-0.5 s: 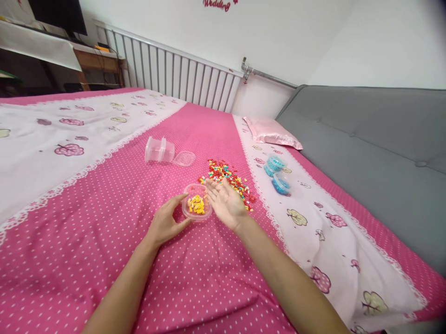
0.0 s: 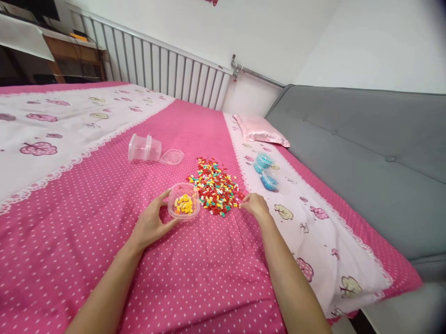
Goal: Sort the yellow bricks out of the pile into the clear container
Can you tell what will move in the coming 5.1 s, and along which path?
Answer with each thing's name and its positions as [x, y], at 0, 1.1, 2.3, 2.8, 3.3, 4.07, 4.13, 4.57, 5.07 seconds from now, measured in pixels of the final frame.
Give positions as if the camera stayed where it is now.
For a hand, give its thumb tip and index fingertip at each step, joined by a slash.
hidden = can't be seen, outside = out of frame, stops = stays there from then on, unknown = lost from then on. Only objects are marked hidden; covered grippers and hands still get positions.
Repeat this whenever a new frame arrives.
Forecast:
right hand: [241, 207]/[243, 205] [237, 208]/[235, 203] [241, 188]/[241, 191] [230, 207]/[229, 202] [228, 210]/[230, 205] [230, 201]/[232, 200] [231, 198]/[232, 197] [239, 189]/[241, 190] [228, 206]/[233, 208]

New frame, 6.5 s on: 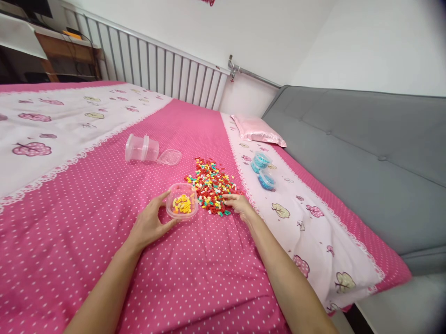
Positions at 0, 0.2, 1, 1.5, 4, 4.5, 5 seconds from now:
handful of yellow bricks: hidden hidden [235, 198] [215, 192] hidden hidden hidden
right hand: [223, 202]/[223, 196] [222, 205]/[221, 198] [231, 189]/[233, 188] [224, 178]/[218, 177] [220, 208]/[216, 204] [228, 204]/[225, 202] [240, 191]/[236, 189]

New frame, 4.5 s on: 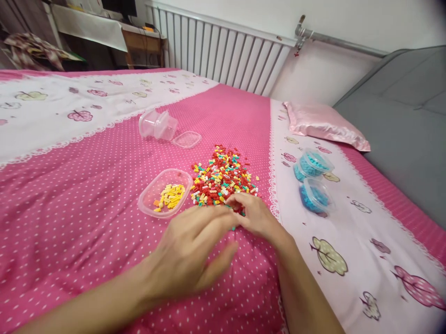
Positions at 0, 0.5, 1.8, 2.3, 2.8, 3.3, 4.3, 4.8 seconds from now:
left hand: [234, 238]/[240, 219] [252, 170]/[256, 167] [218, 164]/[236, 167] [214, 163]/[234, 167] [209, 163]/[228, 164] [217, 165]/[240, 169] [202, 160]/[225, 159] [203, 160]/[226, 159]
right hand: [230, 213]/[227, 209] [256, 198]/[252, 194] [256, 180]/[253, 175] [251, 192]/[245, 186] [249, 190]/[245, 189] [252, 182]/[248, 173] [239, 194]/[236, 189] [244, 196]/[238, 192]

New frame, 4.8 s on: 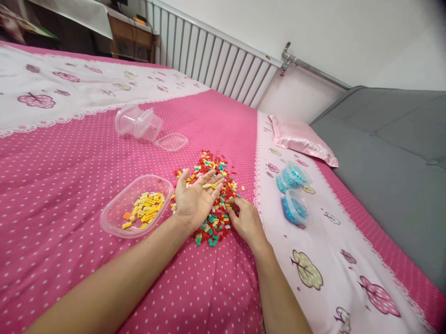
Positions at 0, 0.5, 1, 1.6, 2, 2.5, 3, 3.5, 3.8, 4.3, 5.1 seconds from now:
handful of yellow bricks: [209, 186] [211, 187] [223, 197] [213, 190] [212, 190] [213, 190] [220, 197] [216, 193] stops
left hand: [189, 169]/[214, 169] [194, 171]/[216, 171] [208, 176]/[231, 182] [195, 172]/[219, 172] [195, 172]/[219, 173] [196, 172]/[219, 173] [206, 177]/[227, 180] [200, 174]/[223, 176] stops
right hand: [231, 208]/[225, 203] [234, 199]/[233, 195] [238, 195]/[236, 184] [232, 210]/[227, 201] [231, 211]/[224, 201] [234, 207]/[228, 203] [243, 194]/[240, 186] [237, 204]/[234, 201] [235, 213]/[231, 211] [244, 201]/[240, 199] [246, 200]/[242, 195]

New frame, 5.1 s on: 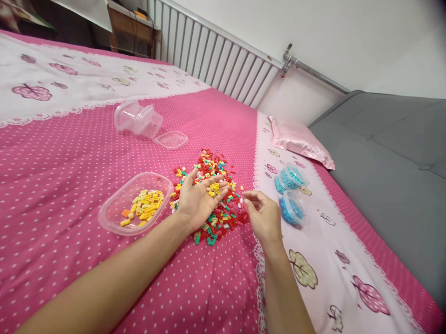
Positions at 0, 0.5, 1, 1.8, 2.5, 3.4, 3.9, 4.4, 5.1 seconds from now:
handful of yellow bricks: [214, 189] [211, 188] [211, 188] [213, 190] [224, 200] [211, 187] [211, 188] [217, 193] [209, 184]
left hand: [199, 171]/[222, 174] [196, 170]/[218, 174] [196, 170]/[218, 174] [198, 171]/[220, 174] [210, 176]/[233, 186] [196, 171]/[217, 173] [197, 171]/[217, 174] [204, 174]/[224, 178] [191, 168]/[212, 169]
right hand: [246, 199]/[241, 194] [239, 219]/[232, 214] [230, 214]/[228, 211] [239, 203]/[236, 201] [243, 194]/[239, 187] [246, 214]/[239, 212] [227, 220]/[222, 219] [239, 197]/[235, 195] [237, 202]/[231, 191]

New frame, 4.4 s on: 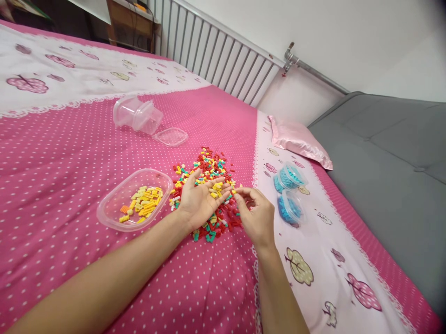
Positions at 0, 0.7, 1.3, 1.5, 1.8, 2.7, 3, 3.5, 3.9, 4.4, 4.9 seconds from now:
handful of yellow bricks: [216, 190] [208, 182] [209, 183] [210, 183] [210, 185] [209, 183] [210, 185] [211, 185] [212, 186] [223, 199] [220, 196]
left hand: [203, 171]/[223, 176] [191, 165]/[212, 167] [193, 167]/[212, 167] [194, 167]/[213, 168] [196, 168]/[216, 170] [192, 166]/[214, 168] [193, 166]/[216, 170] [196, 168]/[216, 170] [196, 168]/[217, 172] [210, 177]/[231, 186] [216, 184]/[228, 185]
right hand: [238, 195]/[234, 193] [236, 200]/[230, 189] [234, 202]/[227, 201] [234, 204]/[228, 204] [237, 195]/[235, 191] [210, 225]/[207, 218] [228, 216]/[224, 210] [240, 206]/[235, 201] [244, 199]/[243, 193] [243, 194]/[243, 184] [248, 191]/[248, 182]

